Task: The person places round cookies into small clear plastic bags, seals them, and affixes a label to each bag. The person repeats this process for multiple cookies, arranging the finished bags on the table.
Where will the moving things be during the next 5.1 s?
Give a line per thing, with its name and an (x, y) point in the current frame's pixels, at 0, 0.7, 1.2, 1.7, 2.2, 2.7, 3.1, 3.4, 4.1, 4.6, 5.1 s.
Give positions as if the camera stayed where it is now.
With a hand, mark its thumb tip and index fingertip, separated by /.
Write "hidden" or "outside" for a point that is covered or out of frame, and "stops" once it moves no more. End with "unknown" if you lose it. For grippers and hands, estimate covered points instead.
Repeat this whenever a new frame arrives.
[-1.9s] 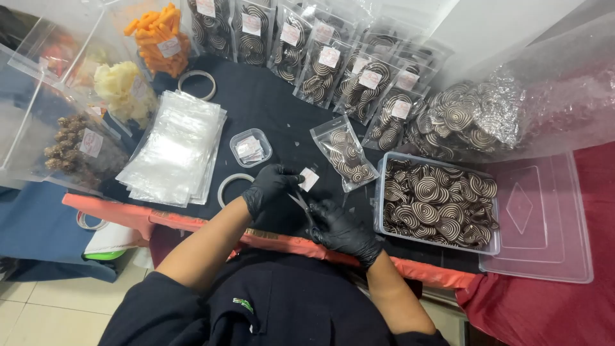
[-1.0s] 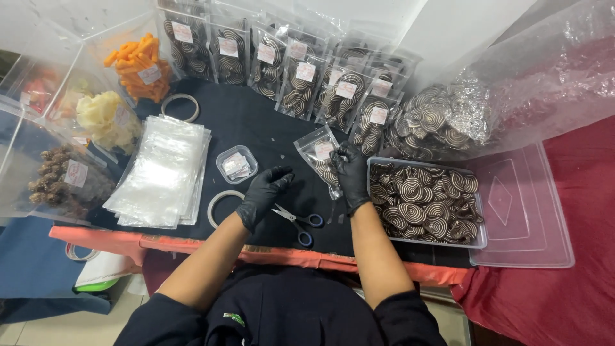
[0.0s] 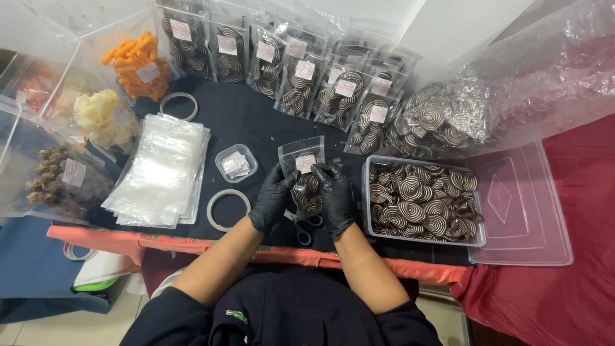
small white paper label: (306, 163) (305, 171) (304, 172) (307, 164) (265, 88) (179, 44) (171, 40) (170, 47) (176, 44) (182, 44) (182, 44)
clear bag full of spiral cookies: (306, 179) (305, 184) (305, 186) (304, 177) (266, 95) (180, 50) (174, 48) (173, 54) (181, 58) (187, 61) (187, 61)
left hand: (303, 171)/(299, 160) (300, 169)/(301, 166) (297, 169)/(299, 166) (309, 201)/(301, 174) (210, 212)/(205, 200) (213, 220)/(206, 205) (214, 216)/(206, 203) (214, 217)/(206, 203) (213, 214)/(207, 201) stops
right hand: (308, 164)/(311, 168) (317, 159)/(317, 161) (314, 166)/(319, 160) (329, 147)/(332, 134) (276, 60)/(276, 57) (192, 23)/(192, 23) (191, 24)/(184, 9) (196, 36)/(184, 9) (187, 20)/(187, 9) (178, 142)/(176, 115) (182, 149)/(185, 133)

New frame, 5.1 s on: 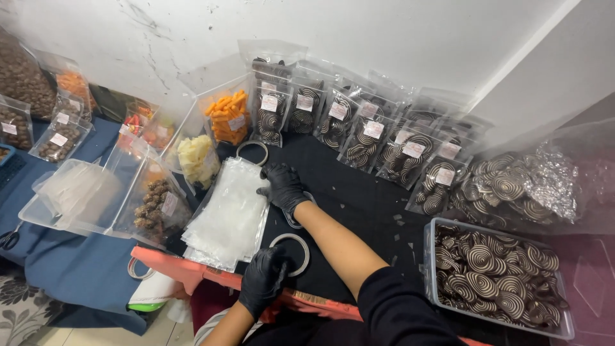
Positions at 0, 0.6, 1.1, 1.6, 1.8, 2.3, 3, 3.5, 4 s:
clear plastic zip bag: (234, 209) (355, 199) (373, 236) (389, 235) (393, 236) (407, 240) (420, 243) (424, 240) (401, 262)
left hand: (284, 263)/(282, 248) (303, 268)/(301, 251) (373, 266)/(363, 246) (379, 261)/(377, 254) (383, 262)/(381, 254) (396, 265)/(394, 261) (395, 263)/(395, 265) (421, 284)/(426, 244) (391, 285)/(426, 247)
right hand: (258, 192)/(263, 178) (371, 219)/(373, 218) (383, 278)/(389, 263) (394, 275)/(405, 254) (402, 275)/(412, 255) (415, 278)/(423, 262) (434, 271)/(439, 268) (433, 267)/(434, 261) (426, 293)/(434, 276)

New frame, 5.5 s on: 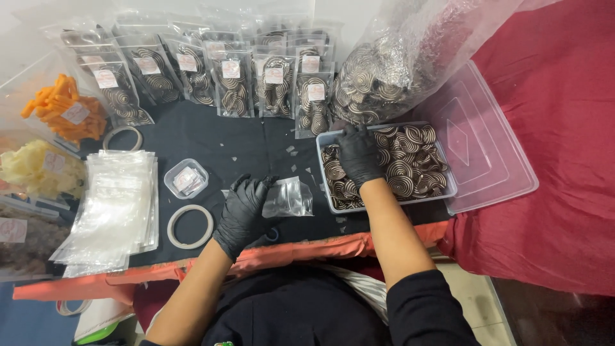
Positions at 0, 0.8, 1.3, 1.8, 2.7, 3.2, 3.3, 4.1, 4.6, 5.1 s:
clear plastic zip bag: (274, 198) (290, 181) (293, 183) (286, 187) (285, 191) (284, 191) (285, 190) (286, 192) (288, 193) (285, 189)
left hand: (280, 220)/(276, 175) (299, 200)/(293, 168) (297, 207)/(292, 159) (290, 206)/(279, 159) (297, 210)/(283, 164) (294, 211)/(283, 162) (294, 212)/(284, 163) (294, 212)/(286, 164) (294, 214)/(287, 165) (291, 211)/(284, 161)
right hand: (339, 144)/(336, 139) (322, 178)/(318, 173) (332, 182)/(333, 173) (361, 153)/(358, 149) (349, 159)/(332, 146) (345, 153)/(337, 143) (352, 148)/(341, 134) (354, 158)/(352, 145) (349, 157)/(352, 148) (352, 149)/(351, 139)

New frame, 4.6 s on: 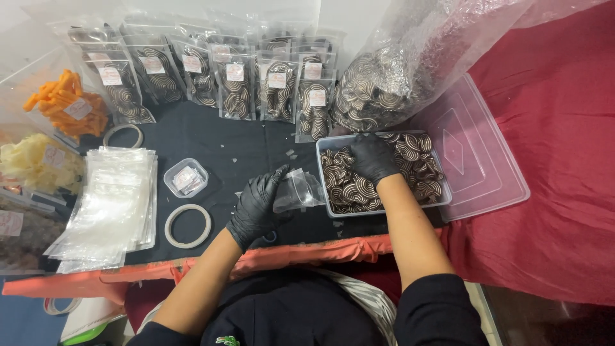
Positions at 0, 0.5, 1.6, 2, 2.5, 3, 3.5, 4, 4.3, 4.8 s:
clear plastic zip bag: (286, 194) (284, 189) (298, 187) (293, 173) (291, 182) (293, 186) (288, 185) (293, 188) (292, 190) (298, 195)
round brown spiral cookie: hidden hidden hidden hidden (362, 174) (334, 173) (343, 168) (326, 178) (305, 189) (303, 193)
left hand: (292, 214)/(287, 166) (289, 212)/(284, 162) (289, 198)/(281, 188) (278, 182)/(280, 172) (272, 189)/(278, 182) (272, 197)/(275, 192) (275, 190)/(279, 184) (276, 194)/(280, 187) (274, 194)/(278, 188) (281, 203)/(280, 198)
right hand: (347, 161)/(350, 153) (351, 152)/(351, 143) (329, 178)/(328, 174) (369, 142)/(365, 134) (367, 170)/(365, 156) (348, 162)/(342, 150) (358, 157)/(353, 144) (330, 167)/(329, 154) (310, 179)/(308, 177) (320, 177)/(320, 177)

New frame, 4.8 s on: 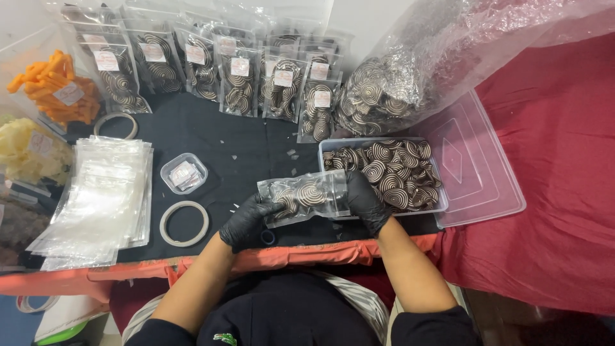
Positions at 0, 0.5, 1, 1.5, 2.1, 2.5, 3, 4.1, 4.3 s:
clear plastic zip bag: (304, 197) (309, 203) (305, 208) (289, 187) (291, 189) (293, 192) (291, 192) (309, 219) (309, 230)
round brown spiral cookie: (309, 195) (304, 210) (299, 215) (283, 195) (284, 197) (288, 199) (288, 200) (299, 232) (299, 241)
round brown spiral cookie: hidden hidden hidden hidden hidden (350, 178) (337, 182) (323, 208) (317, 217)
left hand: (287, 205)/(286, 200) (293, 213)/(290, 205) (287, 201)/(288, 197) (271, 184)/(276, 181) (270, 189)/(276, 182) (268, 191)/(278, 186) (268, 192)/(283, 190) (296, 229)/(297, 219) (298, 230)/(297, 224)
right hand: (327, 181)/(326, 180) (329, 189)/(328, 183) (335, 200)/(332, 174) (379, 197)/(379, 183) (371, 165)/(371, 154) (364, 174)/(364, 164) (353, 179)/(355, 172) (335, 200)/(335, 195) (330, 210)/(332, 204)

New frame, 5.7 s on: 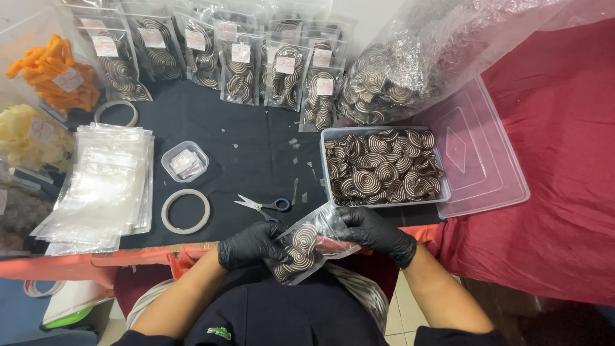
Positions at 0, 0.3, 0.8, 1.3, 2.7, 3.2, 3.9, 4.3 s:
clear plastic zip bag: (309, 243) (306, 246) (303, 245) (307, 214) (311, 219) (309, 232) (305, 230) (301, 238)
round brown spiral cookie: (299, 258) (295, 264) (290, 263) (296, 232) (296, 238) (292, 247) (292, 249) (290, 257)
round brown spiral cookie: (306, 236) (304, 242) (299, 240) (301, 208) (303, 216) (301, 223) (296, 224) (294, 231)
round brown spiral cookie: hidden hidden hidden (365, 181) (328, 211) (321, 225) (312, 225) (309, 234)
left hand: (295, 266)/(299, 252) (297, 269)/(298, 256) (294, 266)/(295, 253) (299, 241)/(302, 213) (301, 237)/(298, 216) (300, 233)/(304, 218) (305, 243)/(308, 218) (304, 244)/(306, 220)
right hand: (331, 234)/(331, 230) (323, 238)/(323, 226) (320, 237)/(325, 233) (369, 186)/(371, 178) (333, 203)/(328, 193) (325, 216)/(322, 210) (309, 222)/(309, 209) (318, 227)/(313, 221)

